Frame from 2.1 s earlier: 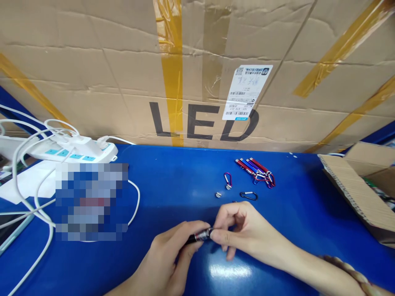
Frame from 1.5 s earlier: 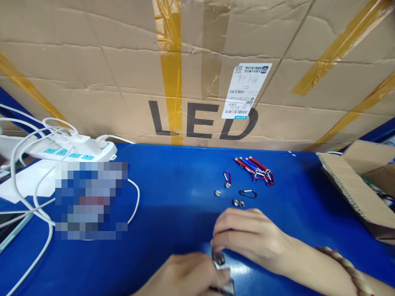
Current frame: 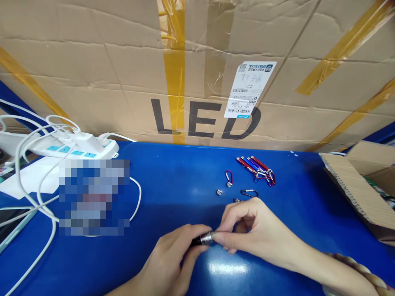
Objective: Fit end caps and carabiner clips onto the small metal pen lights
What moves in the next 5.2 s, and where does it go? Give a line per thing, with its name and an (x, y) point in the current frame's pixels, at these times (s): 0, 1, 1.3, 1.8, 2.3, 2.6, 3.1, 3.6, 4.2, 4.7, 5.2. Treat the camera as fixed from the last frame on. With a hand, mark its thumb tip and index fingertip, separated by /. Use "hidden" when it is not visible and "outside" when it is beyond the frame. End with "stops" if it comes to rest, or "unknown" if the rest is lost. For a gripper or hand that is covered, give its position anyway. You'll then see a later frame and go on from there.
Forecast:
black pen light: (197, 241) (199, 241) (196, 234) (200, 243) (196, 236) (198, 235) (196, 231) (207, 251) (198, 238) (198, 234) (198, 231)
silver end cap: (213, 236) (213, 239) (210, 231) (215, 239) (210, 236) (212, 229) (213, 228) (216, 248) (214, 233) (211, 241) (209, 226)
left hand: (201, 241)/(212, 231) (198, 239)/(206, 252) (200, 235)/(207, 241) (202, 242)/(208, 255) (197, 238)/(211, 237) (200, 234)/(212, 227) (200, 232)/(214, 228) (204, 246)/(211, 260) (203, 239)/(214, 231) (194, 243)/(216, 227) (199, 230)/(212, 238)
right hand: (210, 249)/(217, 242) (208, 238)/(218, 246) (204, 238)/(219, 237) (214, 238)/(215, 253) (205, 223)/(224, 257) (206, 215)/(221, 252) (212, 233)/(212, 230) (211, 245)/(219, 257) (212, 242)/(225, 245) (205, 232)/(219, 261) (207, 238)/(214, 233)

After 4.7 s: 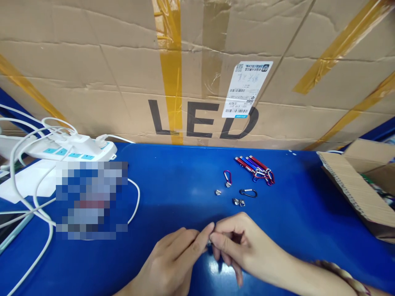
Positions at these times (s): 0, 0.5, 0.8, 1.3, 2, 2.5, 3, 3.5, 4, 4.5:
black pen light: (197, 235) (197, 232) (199, 241) (204, 246) (196, 237) (185, 221) (189, 227) (188, 227) (188, 227) (191, 224)
silver end cap: (209, 243) (208, 227) (213, 239) (211, 243) (213, 236) (221, 224) (226, 215) (220, 211) (210, 204) (207, 216)
left hand: (193, 244)/(214, 228) (197, 232)/(211, 239) (202, 240)/(212, 249) (198, 242)/(205, 258) (200, 239)/(210, 234) (192, 217)/(197, 215) (194, 223)/(198, 223) (189, 224)/(196, 225) (190, 226)/(195, 226) (194, 225)/(197, 226)
right hand: (204, 234)/(217, 262) (206, 239)/(213, 234) (214, 238)/(214, 248) (204, 246)/(212, 246) (207, 242)/(214, 239) (222, 222)/(221, 209) (222, 217)/(217, 214) (211, 207)/(212, 212) (201, 210)/(197, 212) (205, 213)/(205, 215)

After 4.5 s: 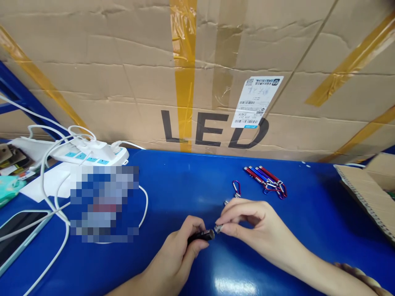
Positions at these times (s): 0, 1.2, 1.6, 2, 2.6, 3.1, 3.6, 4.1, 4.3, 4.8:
black pen light: (200, 236) (196, 237) (202, 249) (208, 243) (210, 251) (199, 247) (195, 233) (203, 258) (207, 263) (203, 249)
silver end cap: (217, 229) (214, 234) (217, 245) (214, 241) (217, 248) (215, 247) (212, 231) (221, 260) (219, 262) (211, 249)
left hand: (202, 237)/(205, 239) (202, 235)/(216, 234) (205, 245)/(205, 262) (204, 242)/(212, 252) (206, 248)/(210, 268) (195, 250)/(212, 249) (202, 234)/(212, 230) (211, 256)/(215, 274) (209, 257)/(213, 282) (202, 246)/(208, 259)
right hand: (215, 225)/(214, 228) (217, 239)/(213, 233) (215, 243)/(218, 251) (208, 248)/(217, 246) (220, 245)/(219, 266) (208, 241)/(226, 275) (209, 238)/(212, 237) (228, 261)/(227, 264) (230, 258)/(228, 269) (202, 242)/(218, 271)

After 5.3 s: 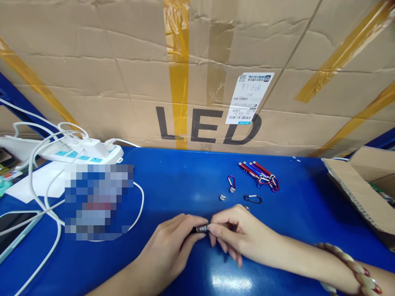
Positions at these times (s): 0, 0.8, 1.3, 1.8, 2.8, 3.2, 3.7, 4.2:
black pen light: (196, 229) (205, 247) (203, 239) (206, 254) (203, 240) (202, 241) (206, 252) (207, 250)
silver end cap: (208, 228) (211, 246) (210, 237) (212, 252) (210, 238) (209, 240) (215, 251) (215, 246)
left hand: (201, 230)/(208, 229) (193, 245)/(208, 247) (201, 239)/(208, 236) (207, 252)/(211, 260) (203, 240)/(212, 239) (203, 243)/(211, 250) (206, 249)/(213, 260) (209, 248)/(216, 243)
right hand: (204, 228)/(215, 248) (200, 245)/(218, 261) (204, 225)/(216, 256) (202, 251)/(223, 278) (205, 225)/(214, 253) (206, 238)/(215, 256) (215, 246)/(216, 256) (209, 255)/(217, 251)

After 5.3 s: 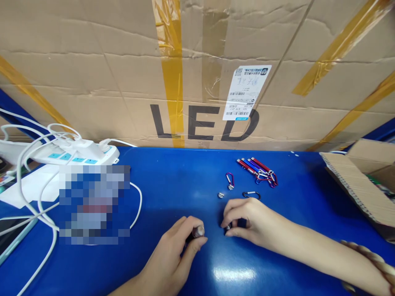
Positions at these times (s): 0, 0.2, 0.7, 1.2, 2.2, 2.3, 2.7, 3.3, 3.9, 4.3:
black pen light: (197, 234) (198, 236) (196, 232) (204, 244) (199, 230) (197, 228) (201, 237) (193, 226) (197, 236) (199, 236)
silver end cap: (228, 227) (223, 225) (211, 216) (215, 242) (205, 227) (204, 225) (207, 234) (201, 222) (207, 234) (204, 237)
left hand: (200, 233)/(203, 242) (202, 236)/(205, 247) (202, 234)/(206, 239) (206, 242)/(213, 245) (197, 232)/(206, 226) (197, 229)/(206, 223) (198, 235)/(208, 233) (193, 229)/(207, 220) (197, 235)/(206, 242) (194, 236)/(204, 245)
right hand: (226, 237)/(221, 233) (217, 232)/(220, 229) (208, 216)/(205, 217) (214, 243)/(216, 245) (197, 235)/(215, 255) (198, 233)/(213, 252) (199, 243)/(219, 259) (196, 222)/(209, 242) (203, 233)/(207, 242) (196, 247)/(213, 246)

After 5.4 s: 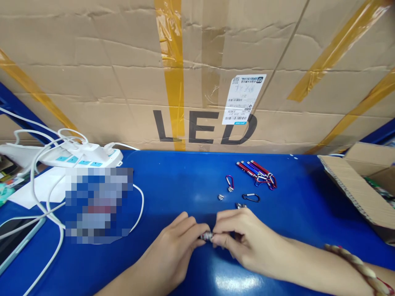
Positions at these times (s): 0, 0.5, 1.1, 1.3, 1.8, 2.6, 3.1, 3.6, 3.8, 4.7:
black pen light: (203, 237) (198, 226) (196, 234) (197, 233) (197, 232) (191, 226) (186, 223) (188, 222) (188, 220) (177, 216)
silver end cap: (212, 236) (205, 223) (210, 231) (207, 230) (207, 229) (205, 221) (199, 212) (192, 205) (191, 203) (176, 198)
black carabiner clip: (251, 197) (251, 197) (251, 197) (251, 197) (251, 197) (251, 197) (251, 197) (251, 195) (251, 192) (202, 224)
left hand: (199, 233)/(211, 236) (195, 226)/(209, 231) (199, 234)/(212, 236) (196, 233)/(209, 230) (195, 232)/(211, 227) (199, 225)/(204, 225) (195, 216)/(196, 222) (191, 205)/(197, 225) (189, 203)/(196, 224) (199, 208)/(186, 218)
right hand: (208, 235)/(214, 252) (200, 223)/(209, 239) (202, 235)/(211, 237) (198, 238)/(210, 238) (204, 229)/(212, 250) (202, 221)/(211, 242) (239, 178)/(241, 180) (259, 196)/(249, 196) (253, 190)/(245, 193) (208, 226)/(201, 230)

